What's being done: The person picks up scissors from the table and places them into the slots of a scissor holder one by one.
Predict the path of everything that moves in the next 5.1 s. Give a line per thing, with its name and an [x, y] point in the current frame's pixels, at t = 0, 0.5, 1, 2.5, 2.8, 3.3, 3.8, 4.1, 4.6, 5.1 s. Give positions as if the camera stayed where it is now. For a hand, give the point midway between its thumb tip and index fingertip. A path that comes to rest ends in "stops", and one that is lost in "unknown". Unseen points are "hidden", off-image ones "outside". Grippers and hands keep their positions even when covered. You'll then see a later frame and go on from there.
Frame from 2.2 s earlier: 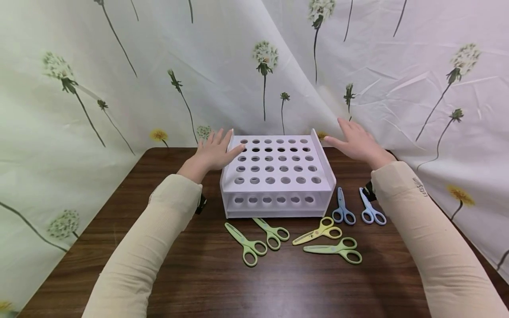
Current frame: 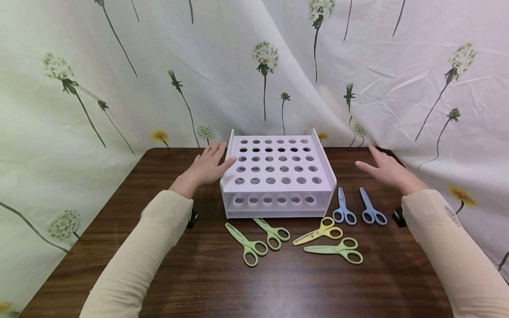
right hand: [352, 153] [354, 160] [356, 165] [359, 177] [360, 179] [361, 184] [363, 190] [363, 196] [362, 207] [362, 212]

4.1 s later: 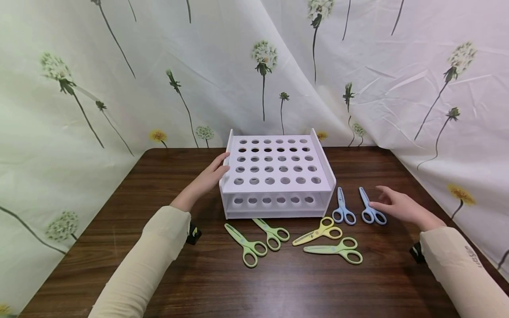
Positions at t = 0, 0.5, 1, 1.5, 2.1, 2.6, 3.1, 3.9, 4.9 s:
right hand: [362, 196] [362, 207] [362, 211] [363, 215] [364, 220] [367, 223] [367, 224] [369, 224] [372, 214]

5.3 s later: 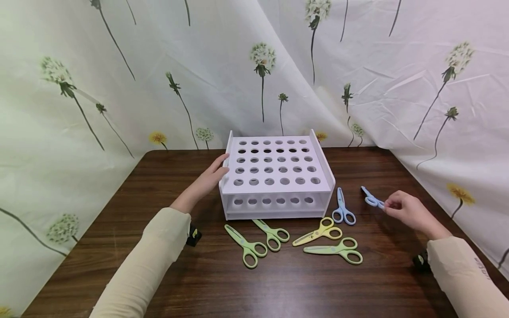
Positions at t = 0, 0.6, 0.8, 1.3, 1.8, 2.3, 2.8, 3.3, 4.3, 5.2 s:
light blue scissors: [372, 198] [377, 191] [377, 187] [376, 181] [377, 169] [375, 157] [371, 145] [365, 137] [350, 122] [337, 121]
right hand: [375, 210] [379, 197] [380, 193] [381, 183] [383, 167] [382, 154] [377, 142] [371, 130] [357, 114] [344, 111]

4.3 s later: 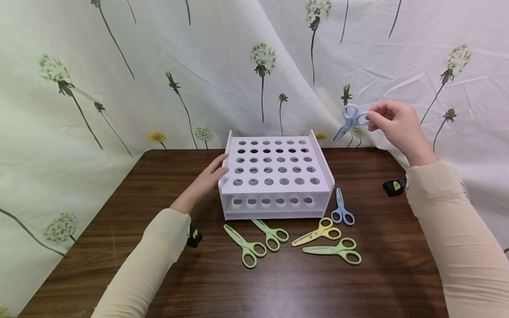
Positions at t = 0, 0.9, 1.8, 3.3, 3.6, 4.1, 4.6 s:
light blue scissors: [349, 123] [336, 122] [327, 126] [318, 139] [316, 142] [313, 145] [312, 147]
right hand: [356, 115] [343, 112] [334, 116] [320, 127] [317, 130] [315, 134] [313, 137]

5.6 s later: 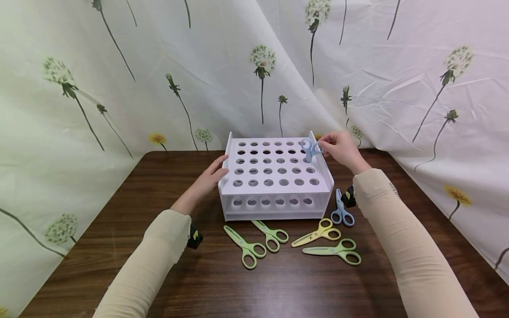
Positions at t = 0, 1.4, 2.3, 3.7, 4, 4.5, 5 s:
right hand: [309, 144] [305, 150] [305, 150] [321, 147] [324, 149] [329, 153] [329, 157]

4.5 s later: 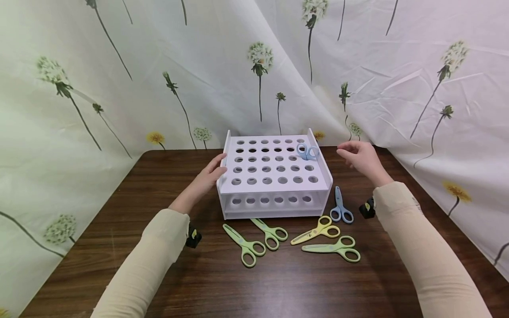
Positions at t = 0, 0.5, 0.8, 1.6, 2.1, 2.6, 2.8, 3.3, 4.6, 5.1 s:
right hand: [327, 150] [327, 154] [328, 156] [331, 165] [332, 170] [333, 175] [333, 178] [332, 182] [336, 190] [335, 196]

